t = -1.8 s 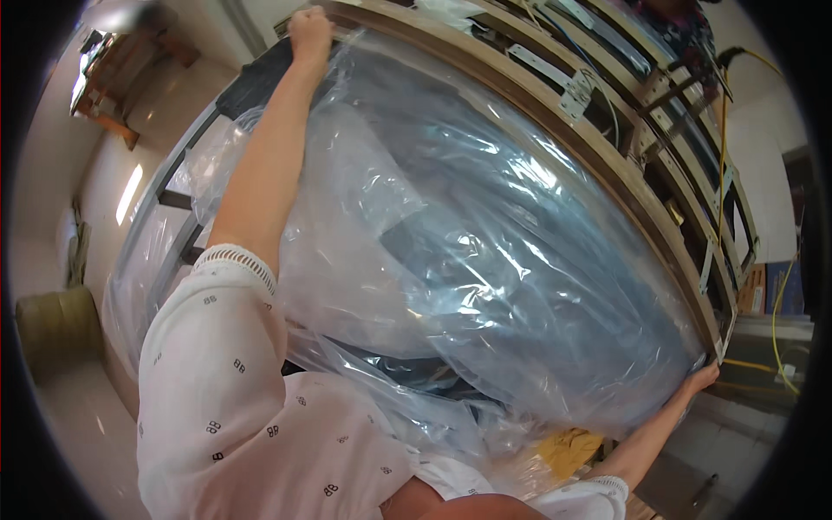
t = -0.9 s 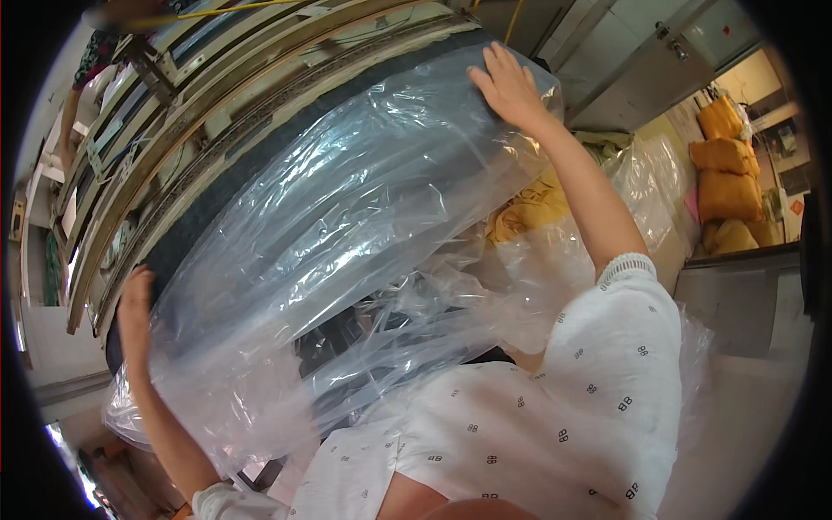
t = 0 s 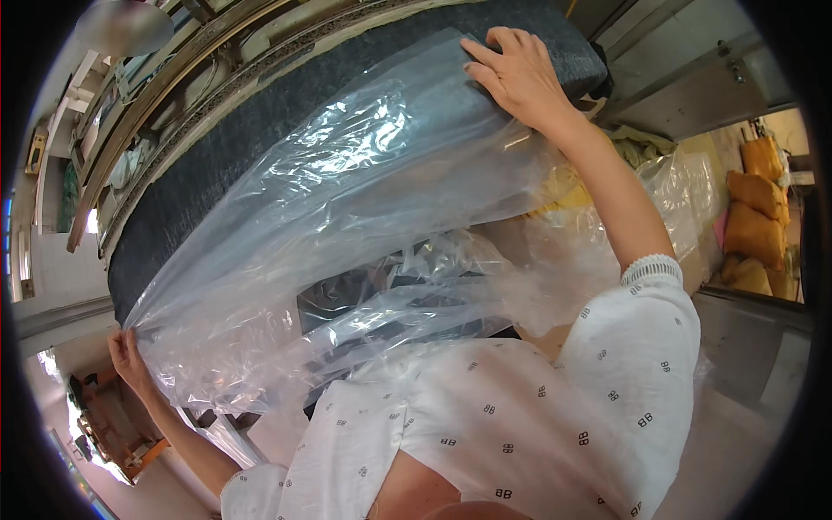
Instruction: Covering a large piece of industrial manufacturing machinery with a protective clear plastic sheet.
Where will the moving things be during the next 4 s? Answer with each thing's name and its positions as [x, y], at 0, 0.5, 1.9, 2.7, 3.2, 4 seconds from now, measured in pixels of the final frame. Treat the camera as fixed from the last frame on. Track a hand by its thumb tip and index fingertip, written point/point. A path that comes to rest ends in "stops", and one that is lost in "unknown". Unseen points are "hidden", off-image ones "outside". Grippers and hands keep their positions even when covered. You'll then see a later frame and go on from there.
large clear plastic sheet: [338, 221] [341, 233] [301, 192] [299, 177] [298, 227] [221, 271]
left hand: [128, 335]/[126, 334] [139, 355]/[137, 355] [116, 215]/[116, 221] [99, 244]/[99, 244] [228, 133]/[223, 135] [200, 349]/[189, 343]
right hand: [475, 75]/[472, 46] [478, 57]/[485, 49] outside [449, 4]/[465, 5] [599, 4]/outside [367, 101]/[360, 86]

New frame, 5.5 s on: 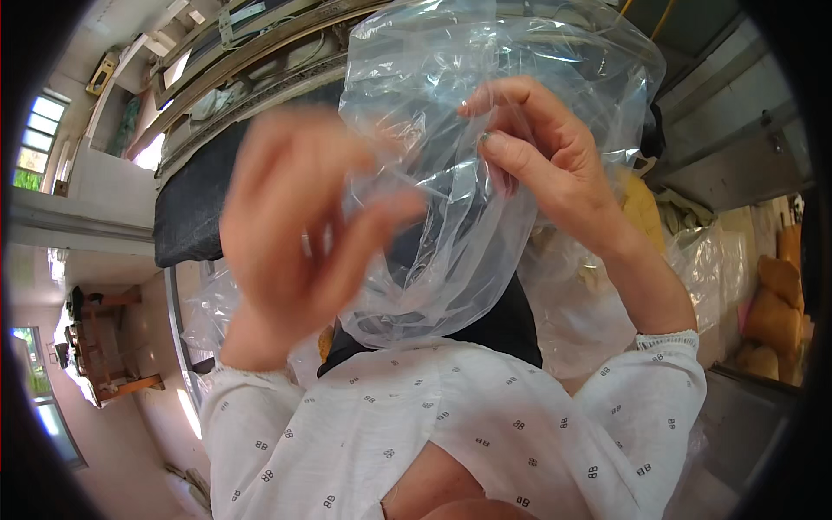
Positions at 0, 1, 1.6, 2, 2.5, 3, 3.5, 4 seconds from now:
large clear plastic sheet: [468, 169] [370, 236] [309, 266] [376, 259] [477, 250] [471, 194] [464, 189] [443, 179]
left hand: [423, 216]/[412, 154] [324, 133]/[326, 109] [58, 324]/[63, 309] [118, 222]/[119, 224] [156, 192]/[153, 196] [137, 256]/[135, 257] [138, 239]/[136, 245] [135, 241]/[134, 246]
right hand: [494, 140]/[474, 118] [502, 92]/[479, 51] [489, 308]/[491, 304] [598, 373]/[597, 367] [778, 227]/[772, 237] [648, 116]/[654, 116] [650, 87]/[651, 83] [602, 70]/[607, 57]

